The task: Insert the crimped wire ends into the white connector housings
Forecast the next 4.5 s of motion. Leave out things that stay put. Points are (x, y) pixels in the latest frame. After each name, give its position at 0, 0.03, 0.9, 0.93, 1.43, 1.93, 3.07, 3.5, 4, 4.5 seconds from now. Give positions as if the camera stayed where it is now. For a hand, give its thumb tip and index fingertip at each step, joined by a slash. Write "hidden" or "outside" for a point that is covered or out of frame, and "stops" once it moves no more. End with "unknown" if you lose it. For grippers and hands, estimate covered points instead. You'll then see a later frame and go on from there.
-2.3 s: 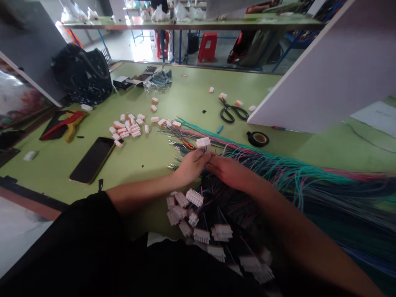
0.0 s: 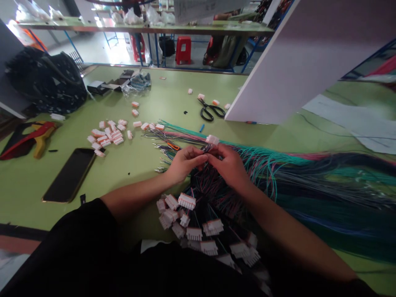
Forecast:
black tape roll: (207, 150) (207, 150) (195, 149) (196, 150) (197, 148) (223, 169) hidden (236, 127) (238, 134) (238, 134)
wire harness with white connector: (212, 140) (211, 141) (216, 148) (217, 146) (213, 150) (223, 140) (197, 136) (206, 163) (206, 182) (206, 206)
left hand: (210, 156)/(202, 156) (209, 156)/(202, 156) (209, 160)/(202, 156) (208, 161)/(202, 157) (206, 159)/(199, 147) (211, 182)/(213, 161) (191, 150)/(194, 148) (193, 163)/(192, 164) (216, 201)/(212, 202) (118, 139)/(110, 126)
right hand: (204, 154)/(205, 153) (205, 154)/(205, 154) (206, 151)/(202, 147) (207, 150)/(204, 147) (204, 154)/(204, 153) (212, 145)/(215, 148) (203, 144)/(198, 143) (234, 130)/(239, 118) (174, 165)/(171, 167) (174, 169)/(170, 168)

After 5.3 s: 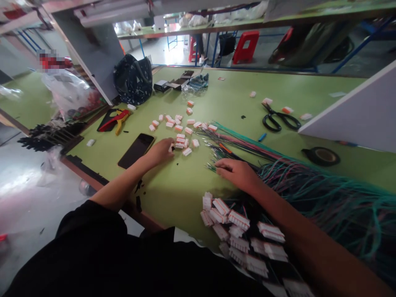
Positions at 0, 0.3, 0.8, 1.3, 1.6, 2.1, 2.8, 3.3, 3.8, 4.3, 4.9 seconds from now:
white connector housing: hidden (192, 155) (212, 167) (211, 166) (211, 168) (212, 170) (212, 171) (211, 174) (213, 183) (213, 182) (213, 167)
green crimped wire: hidden hidden (222, 170) (221, 171) (221, 172) (219, 172) (219, 173) (225, 178) (226, 185) (226, 184) hidden
blue crimped wire: hidden hidden hidden hidden hidden hidden hidden hidden hidden (234, 171) (229, 163)
left hand: (170, 153)/(174, 146) (193, 157)/(197, 152) (212, 163)/(217, 165) (214, 158)/(210, 167) (212, 160)/(210, 170) (216, 163)/(212, 173) (215, 164)/(213, 173) (221, 166)/(212, 177) (217, 184)/(211, 188) (218, 181)/(211, 185) (221, 166)/(215, 169)
right hand: (218, 169)/(213, 168) (218, 170)/(217, 169) (221, 168)/(220, 170) (223, 171)/(224, 174) (225, 172)/(225, 176) (219, 172)/(219, 177) (221, 173)/(222, 177) (227, 165)/(223, 167) (240, 174)/(235, 176) (239, 174)/(235, 173) (232, 164)/(227, 163)

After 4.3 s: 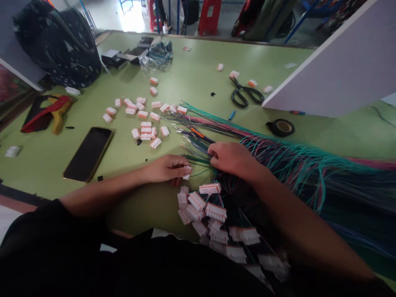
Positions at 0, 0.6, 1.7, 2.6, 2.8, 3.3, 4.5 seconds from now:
white connector housing: (187, 172) (185, 155) (187, 154) (195, 167) (196, 172) (188, 155) (189, 156)
blue crimped wire: (209, 153) (203, 147) (196, 157) hidden hidden hidden hidden
dark crimped wire: hidden hidden hidden (211, 147) (210, 146) (197, 152) (196, 157)
left hand: (192, 171)/(185, 177) (193, 154)/(189, 158) (194, 154)/(190, 155) (198, 171)/(199, 169) (198, 177)/(201, 175) (194, 153)/(192, 154) (195, 157)/(191, 156)
right hand: (214, 157)/(210, 156) (205, 148)/(201, 148) (199, 157)/(200, 161) (217, 149)/(213, 151) (217, 150)/(210, 150) (200, 152)/(197, 151) (199, 157)/(199, 162)

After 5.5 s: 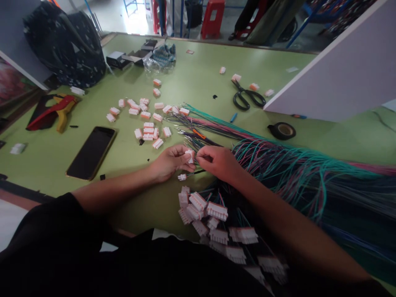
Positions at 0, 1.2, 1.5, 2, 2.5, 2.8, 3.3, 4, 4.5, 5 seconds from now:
white connector housing: (190, 156) (190, 160) (190, 159) (191, 159) (191, 161) (192, 161) (194, 168) (192, 163) stops
dark crimped wire: hidden (207, 138) (201, 157) (201, 159) (197, 161) (198, 160) hidden hidden hidden hidden
black crimped wire: hidden hidden hidden hidden hidden hidden (217, 142) (211, 140) (215, 144) (174, 151)
left hand: (196, 155)/(191, 156) (196, 157)/(194, 159) (196, 156)/(193, 158) (196, 156)/(194, 158) (199, 159)/(194, 160) (200, 158)/(193, 161) (200, 167)/(194, 169) (199, 161)/(194, 165) (198, 158)/(195, 160) unknown
right hand: (197, 158)/(198, 163) (211, 141)/(206, 138) (205, 155)/(204, 159) (207, 157)/(206, 161) (201, 161)/(199, 165) (200, 161)/(200, 166) (225, 142)/(220, 143) (217, 140)/(214, 139) (223, 141)/(225, 147) (184, 148)/(177, 150)

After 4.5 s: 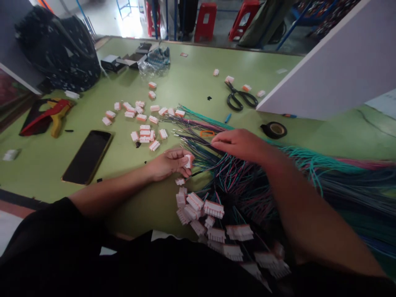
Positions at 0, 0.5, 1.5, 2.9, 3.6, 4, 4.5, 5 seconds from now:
black crimped wire: (210, 144) (170, 152) (196, 159) hidden hidden hidden hidden hidden
gray crimped wire: hidden hidden hidden (222, 132) (258, 109) (231, 126) (170, 166) (200, 155)
right hand: (218, 142)/(219, 147) (180, 150)/(173, 152) (203, 157)/(201, 163) (227, 135)/(224, 135) (255, 111)/(243, 118) (228, 129)/(224, 132) (179, 161)/(169, 164) (204, 153)/(202, 157)

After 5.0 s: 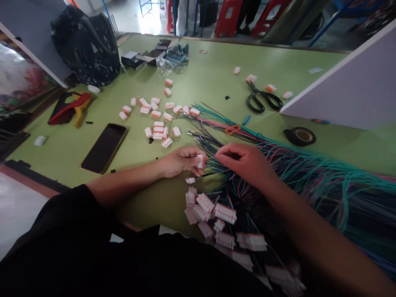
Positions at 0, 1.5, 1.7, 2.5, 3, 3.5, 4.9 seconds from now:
white connector housing: (200, 161) (201, 164) (204, 169) (204, 169) (203, 163) (203, 162) (202, 166)
gray crimped wire: (213, 157) (207, 162) hidden hidden hidden hidden hidden
pink crimped wire: hidden hidden (231, 133) (238, 137) (228, 132) (201, 153) (208, 163)
left hand: (205, 160)/(204, 159) (210, 165)/(204, 165) (211, 171)/(204, 172) (211, 168)/(205, 170) (209, 163)/(206, 163) (208, 163)/(205, 163) (212, 165)/(206, 166)
right hand: (218, 154)/(216, 159) (209, 162)/(207, 168) (234, 140)/(229, 143) (246, 138)/(243, 139) (235, 138)/(231, 135) (208, 153)/(203, 157) (210, 162)/(209, 168)

